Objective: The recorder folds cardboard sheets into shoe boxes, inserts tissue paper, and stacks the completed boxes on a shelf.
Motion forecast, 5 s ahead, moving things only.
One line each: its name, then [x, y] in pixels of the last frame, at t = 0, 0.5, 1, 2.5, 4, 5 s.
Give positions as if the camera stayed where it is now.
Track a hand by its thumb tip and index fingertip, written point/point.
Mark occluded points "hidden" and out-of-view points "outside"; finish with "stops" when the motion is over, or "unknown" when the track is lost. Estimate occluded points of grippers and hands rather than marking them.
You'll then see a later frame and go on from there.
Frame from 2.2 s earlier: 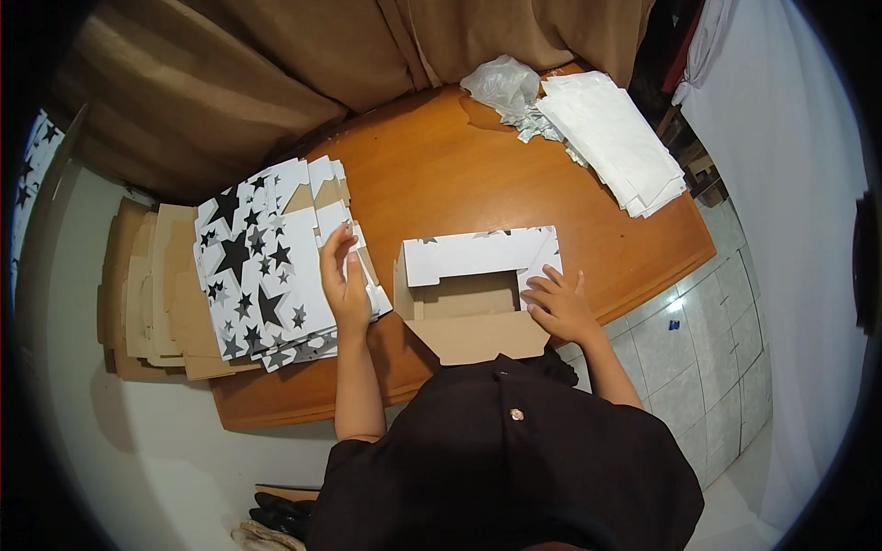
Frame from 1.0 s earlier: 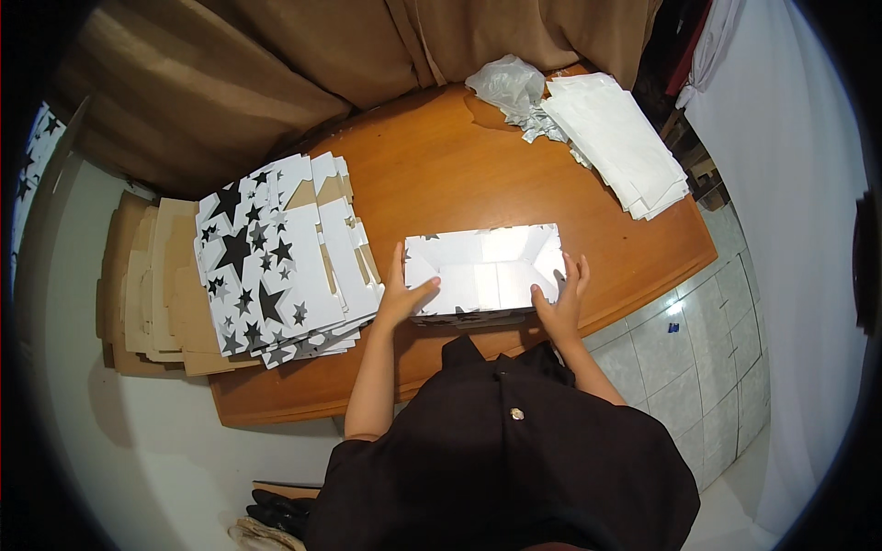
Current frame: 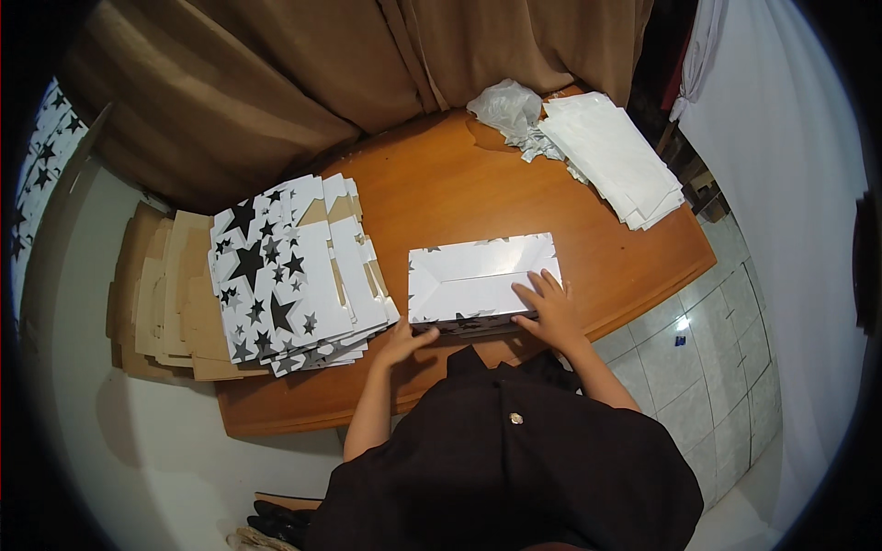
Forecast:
star-patterned shoe box: [484, 282] [503, 238] [531, 270] [501, 257] [491, 238] [512, 213]
left hand: [431, 327]/[413, 303] [486, 280]/[485, 244] [510, 311]/[518, 264] [451, 314]/[453, 303] [508, 282]/[504, 278] [566, 224]/[569, 194]
right hand: [516, 318]/[519, 283] [507, 293]/[502, 279] [622, 287]/[611, 277] [570, 296]/[572, 282] [623, 226]/[625, 215] [618, 224]/[609, 214]

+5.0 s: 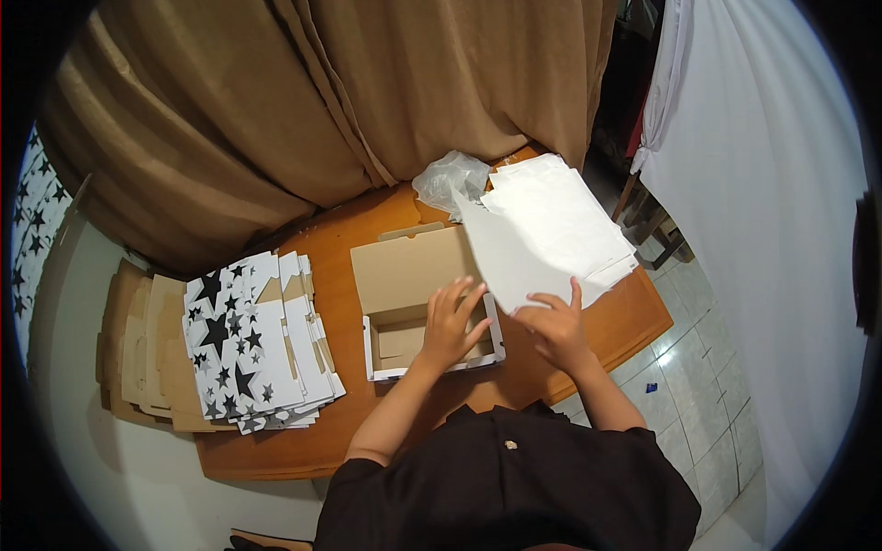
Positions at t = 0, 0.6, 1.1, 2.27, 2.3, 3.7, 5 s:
star-patterned shoe box: [427, 314] [427, 314] hidden [425, 312] [426, 312] [430, 316] [419, 337]
white tissue paper sheet: [524, 258] [515, 253] [413, 302] [423, 329] [424, 329] [428, 334] [418, 353]
left hand: [485, 320]/[483, 294] [447, 259]/[437, 256] [346, 273]/[349, 281] [443, 351]/[456, 329] [443, 353]/[457, 331] [420, 382]/[427, 373] [423, 381]/[421, 378]
right hand: [536, 321]/[522, 314] [587, 307]/[611, 255] [484, 330]/[487, 335] [490, 339]/[500, 326] [493, 337]/[502, 325] [516, 262]/[516, 257] [486, 346]/[478, 334]

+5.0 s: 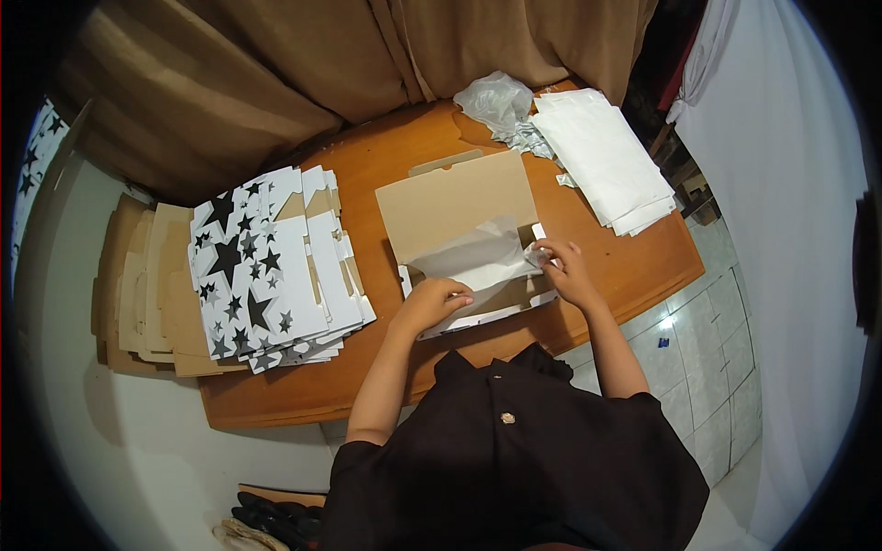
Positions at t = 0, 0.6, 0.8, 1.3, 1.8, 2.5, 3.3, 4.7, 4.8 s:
small silica gel packet: [533, 256] hidden hidden hidden [531, 308] [504, 292] [496, 298] [547, 200] [559, 194]
left hand: [471, 301]/[466, 298] [468, 327]/[476, 320] [470, 321]/[477, 314] [471, 270]/[469, 264] [459, 298]/[460, 291] [474, 304]/[477, 298] [468, 284]/[470, 269] [494, 291]/[489, 267] [503, 303]/[502, 277]
right hand: [541, 264]/[534, 250] [514, 277]/[512, 280] [521, 279]/[526, 282] [526, 265]/[524, 259] [537, 312]/[536, 310] [509, 296]/[499, 294] [503, 295]/[499, 295] [530, 260]/[540, 206] [531, 254]/[550, 200]

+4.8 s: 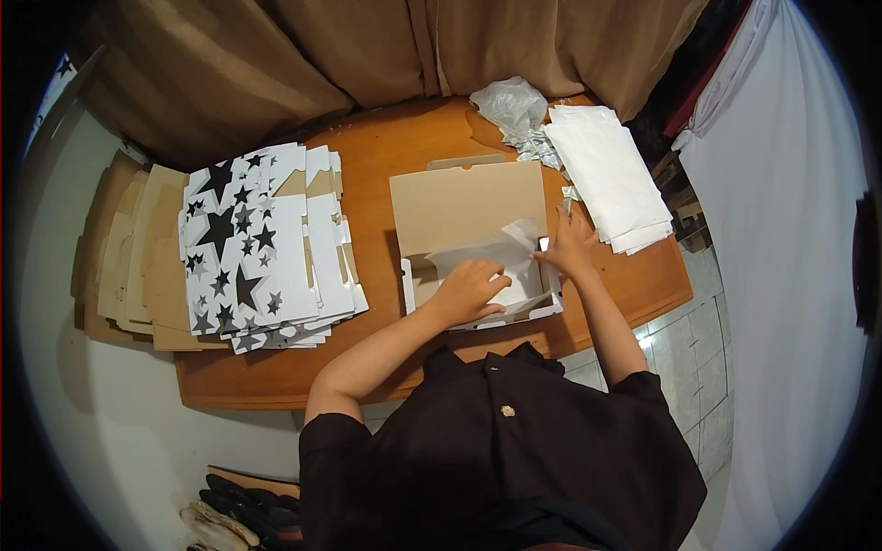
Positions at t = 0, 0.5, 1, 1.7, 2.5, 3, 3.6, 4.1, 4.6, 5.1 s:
star-patterned shoe box: [477, 253] [474, 256] [468, 275] [468, 273] [461, 256] [463, 252] [465, 249] [458, 262] stops
white tissue paper sheet: [491, 270] [491, 274] [494, 271] [487, 280] [480, 283] [484, 277] [469, 277] [469, 277] hidden hidden
small silica gel packet: [566, 207] [563, 215] [560, 208] [561, 201] [557, 210] [551, 208] [546, 164] hidden hidden hidden
left hand: [502, 307]/[505, 281] [485, 297]/[483, 291] [487, 279]/[497, 267] [488, 270]/[496, 262] [465, 265]/[467, 261] [476, 309]/[479, 299] [463, 336]/[468, 311] [428, 319]/[443, 307] [454, 316]/[450, 306] [422, 298]/[413, 281]
right hand: [532, 261]/[557, 211] [542, 250]/[559, 216] [532, 248]/[554, 212] [517, 233]/[551, 207] [506, 273]/[541, 219] [542, 244]/[548, 220] [515, 193]/[529, 166] [523, 219]/[542, 195] [500, 286]/[512, 269] [499, 294]/[505, 280]

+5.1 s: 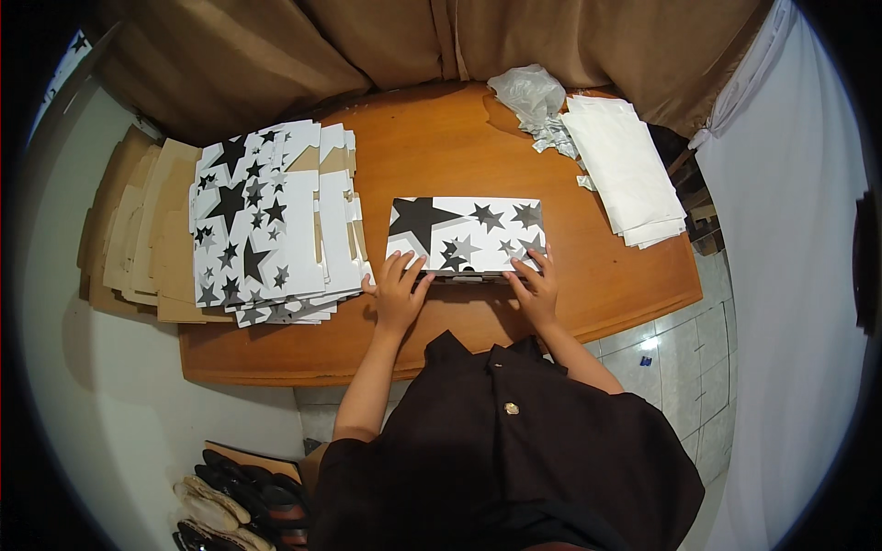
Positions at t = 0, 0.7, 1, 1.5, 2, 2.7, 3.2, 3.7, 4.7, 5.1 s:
star-patterned shoe box: [466, 238] [467, 238] [473, 237] [480, 234] [479, 232] [482, 261] [467, 277] [434, 375] hidden hidden
left hand: [431, 277]/[422, 260] [439, 281]/[427, 267] [449, 285]/[439, 274] [466, 285]/[462, 264] [464, 284]/[461, 265] [452, 299]/[453, 285] [494, 338]/[448, 312] [504, 432]/[424, 418] unknown
right hand: [509, 277]/[516, 263] [518, 280]/[514, 263] [506, 280]/[505, 267] [495, 286]/[488, 279] [491, 278]/[492, 259] [536, 220]/[543, 199] [533, 289]/[527, 276] [518, 397]/[518, 337] unknown

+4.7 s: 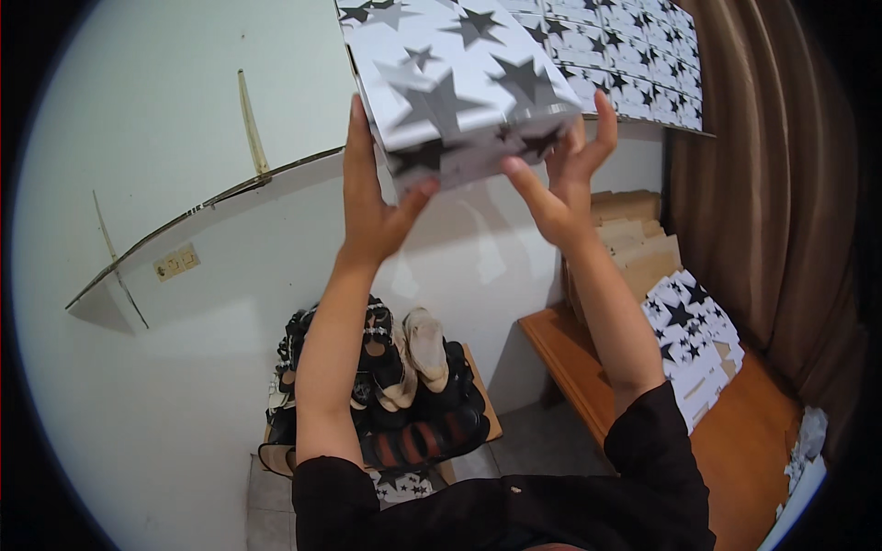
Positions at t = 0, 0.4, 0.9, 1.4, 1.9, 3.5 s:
star-patterned shoe box: [455, 85] [400, 41] [423, 41] [437, 57] [437, 57] hidden
flat star-patterned cardboard box blank: [689, 337] [689, 337] [689, 337] [689, 337] [689, 337] [716, 378]
left hand: [437, 186]/[357, 114] [356, 78]/[330, 50] [382, 72]/[361, 60] [403, 88]/[390, 61] [559, 395]/[564, 394] [669, 317]/[668, 321]
right hand: [508, 167]/[594, 96] [442, 79]/[451, 44] [447, 77]/[454, 57] [538, 206]/[537, 182] [623, 394]/[629, 386] [747, 466]/[756, 463]

